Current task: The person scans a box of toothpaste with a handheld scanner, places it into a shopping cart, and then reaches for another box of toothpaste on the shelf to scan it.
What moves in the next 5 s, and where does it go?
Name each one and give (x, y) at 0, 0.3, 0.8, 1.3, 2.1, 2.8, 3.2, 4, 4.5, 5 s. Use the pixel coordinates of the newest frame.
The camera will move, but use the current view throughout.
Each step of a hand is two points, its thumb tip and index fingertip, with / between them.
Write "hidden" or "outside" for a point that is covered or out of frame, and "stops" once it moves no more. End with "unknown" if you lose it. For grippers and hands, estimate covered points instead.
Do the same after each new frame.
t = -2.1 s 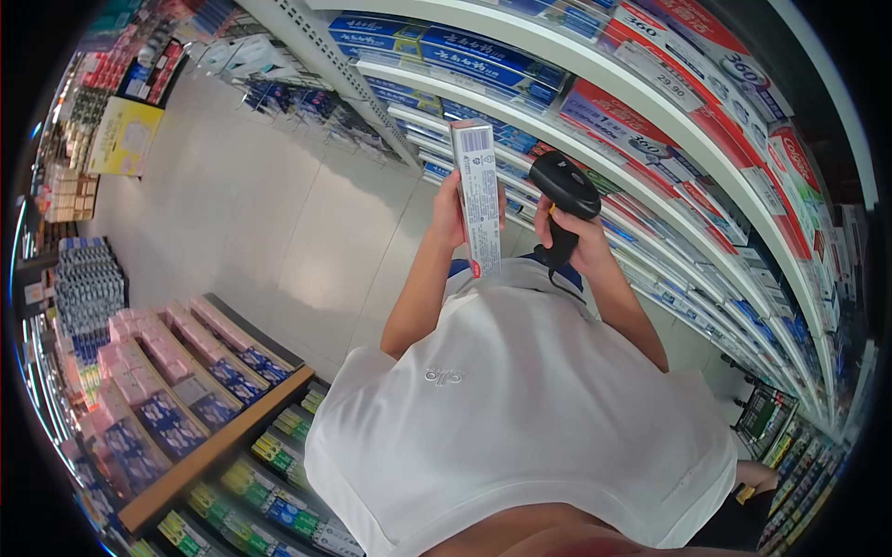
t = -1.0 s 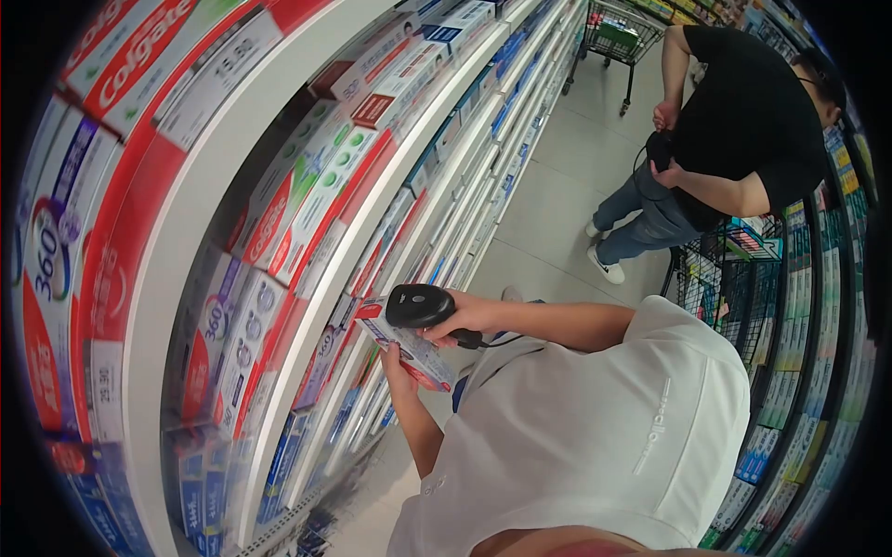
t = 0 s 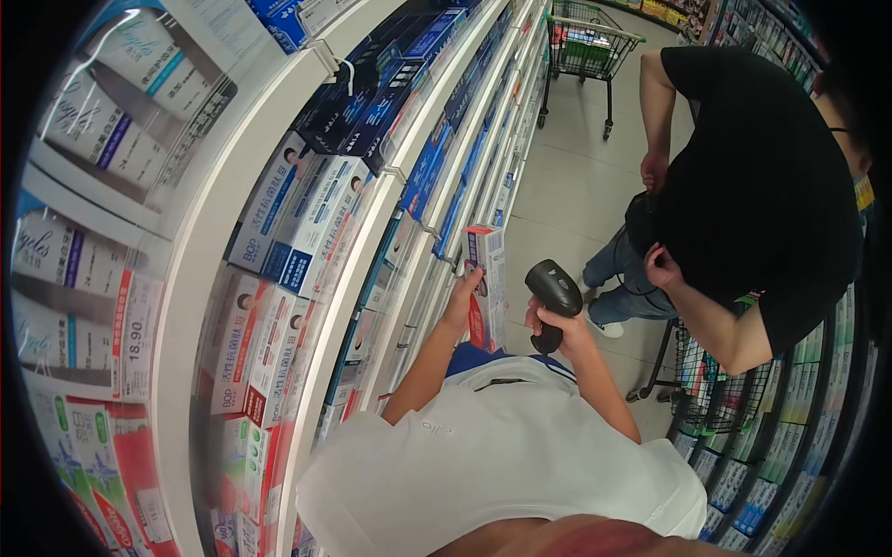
black handheld barcode scanner: (553, 294) (556, 245) (524, 94) (506, 44) outside (627, 2) (649, 5) (687, 20) (691, 25) (655, 0)
red, white and purple toothpaste box: (485, 288) (503, 248) (496, 164) (492, 106) (555, 36) (606, 16) (632, 11) (673, 25) (647, 13) (608, 3)
left hand: (474, 266)/(492, 266) (496, 230)/(509, 232) (492, 157)/(498, 156) (495, 104)/(495, 110) (554, 32)/(552, 40) (606, 11)/(608, 17) (631, 6)/(637, 15) (671, 20)/(674, 25) (642, 7)/(644, 11) outside/(604, 2)
right hand: (536, 314)/(532, 300) (543, 263)/(538, 251) (523, 108)/(509, 107) (522, 53)/(497, 53) (586, 2)/(575, 1) (624, 2)/(621, 4) (645, 4)/(643, 7) (686, 19)/(683, 19) (689, 24)/(686, 26) (654, 1)/(652, 2)

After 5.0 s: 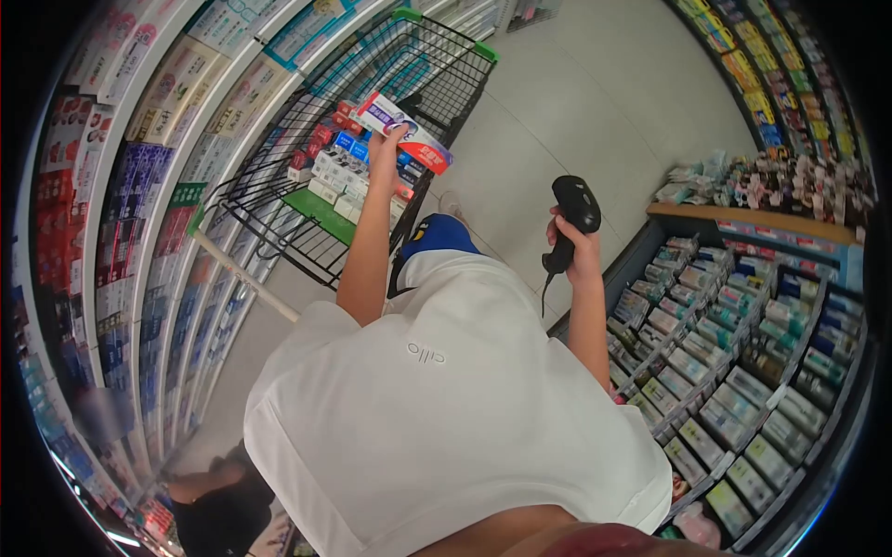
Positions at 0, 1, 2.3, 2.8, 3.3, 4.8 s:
black handheld barcode scanner: (574, 212) (482, 21) (477, 40) (474, 40) (471, 39) hidden
red, white and purple toothpaste box: (404, 134) (360, 131) (405, 140) (368, 150) (400, 173) (411, 160)
left hand: (400, 126)/(401, 121) (377, 116)/(354, 127) (403, 148)/(395, 129) (317, 150)/(328, 139) (383, 143)/(396, 144) (417, 142)/(417, 145)
right hand: (559, 218)/(558, 206) (480, 34)/(472, 35) (478, 55)/(471, 57) (473, 54)/(469, 56) (469, 53)/(464, 55) unknown

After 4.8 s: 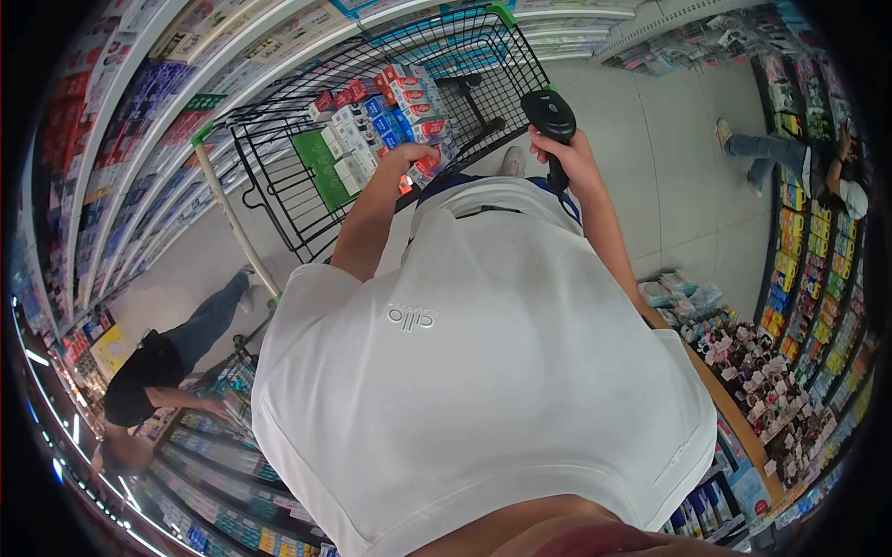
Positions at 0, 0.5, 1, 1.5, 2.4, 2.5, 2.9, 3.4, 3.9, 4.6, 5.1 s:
black handheld barcode scanner: hidden (554, 122) (546, 124) (508, 119) (514, 130) (515, 133) (512, 125) (508, 122) (487, 128) (180, 308) (169, 316)
left hand: (438, 157)/(438, 157) (438, 162)/(424, 159) (423, 144)/(412, 147) (282, 189)/(263, 188) (264, 235)/(249, 253) (263, 235)/(249, 251) (261, 233)/(248, 243) (261, 226)/(251, 234) (255, 217)/(253, 215) (287, 319)/(293, 320) (297, 317)/(297, 311)

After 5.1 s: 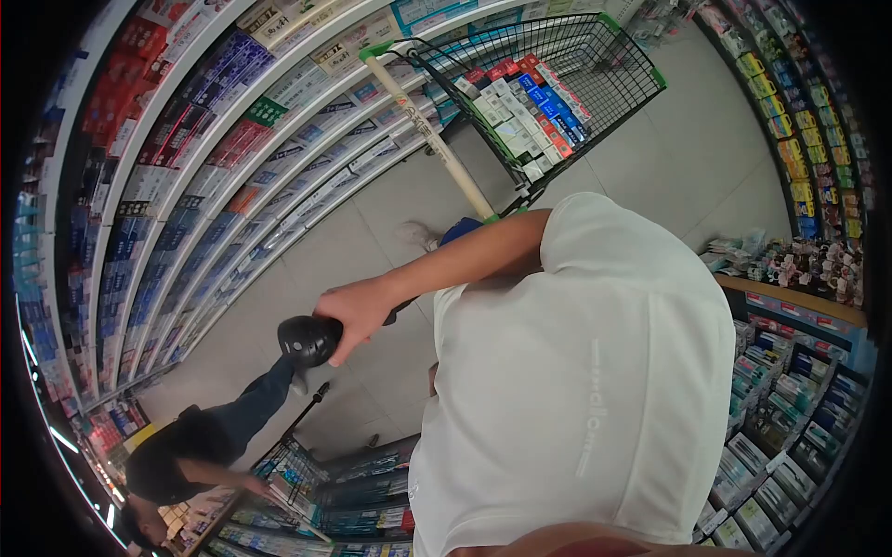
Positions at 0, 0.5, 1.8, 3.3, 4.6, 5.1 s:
black handheld barcode scanner: (312, 338) (220, 214) (152, 348) (126, 390) (116, 380) (115, 380)
left hand: (435, 353)/(431, 348) (299, 276)/(301, 276) (246, 344)/(253, 343) (144, 404)/(145, 402) (82, 378)/(79, 375) (83, 381)/(78, 377)
right hand: (338, 365)/(345, 346) (227, 238)/(232, 227) (158, 353)/(158, 348) (129, 393)/(129, 390) (118, 386)/(120, 383) (117, 387)/(120, 384)

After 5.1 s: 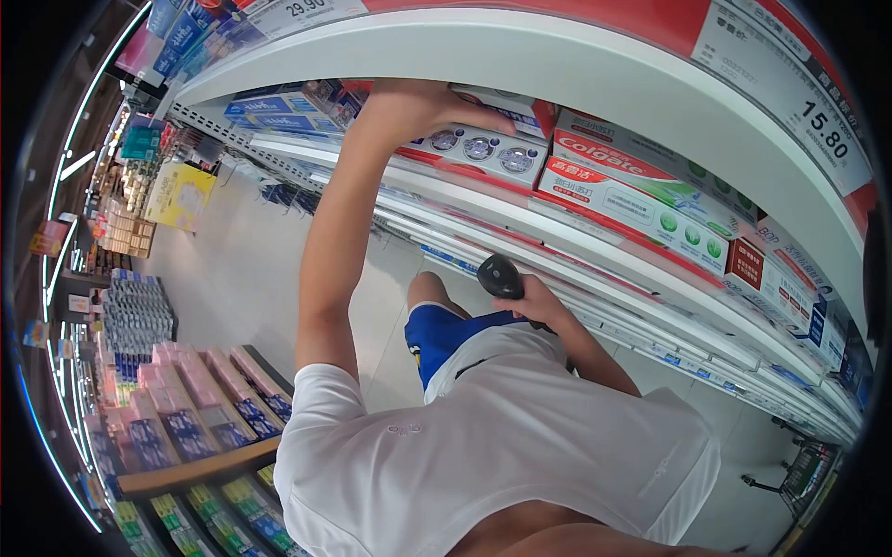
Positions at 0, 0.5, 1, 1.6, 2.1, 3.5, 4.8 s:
black handheld barcode scanner: (502, 278) (490, 274) (476, 269) (458, 275) (443, 281) hidden (388, 272)
Colgate 360 toothpaste box with red ends: (463, 109) (431, 113) (415, 141) (296, 246) (283, 222) (282, 245) (324, 271)
left hand: (502, 134)/(483, 79) (491, 153)/(482, 90) (473, 165)/(464, 116) (331, 241)/(304, 232) (324, 211)/(299, 188) (319, 235)/(283, 222) (318, 278)/(326, 244)
right hand: (495, 304)/(500, 299) (485, 300)/(491, 294) (471, 288)/(479, 282) (453, 302)/(452, 278) (451, 304)/(455, 282) (444, 309)/(448, 288) (389, 316)/(375, 267)

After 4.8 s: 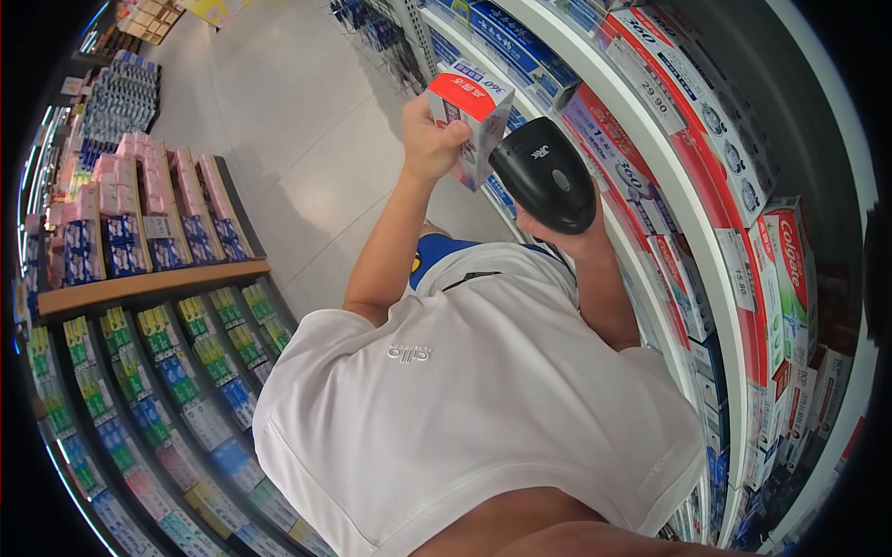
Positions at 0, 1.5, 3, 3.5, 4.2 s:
black handheld barcode scanner: (545, 175) (549, 201) (535, 203) (544, 202) (548, 200)
Colgate 360 toothpaste box with red ends: (471, 123) (495, 162) (478, 157) (486, 150) (489, 145)
left hand: (463, 128)/(473, 91) (491, 173)/(504, 137) (482, 181)/(485, 137) (490, 178)/(486, 132) (495, 175)/(487, 125)
right hand: (514, 224)/(525, 158) (519, 246)/(524, 193) (514, 248)/(511, 195) (515, 246)/(519, 194) (518, 243)/(519, 198)

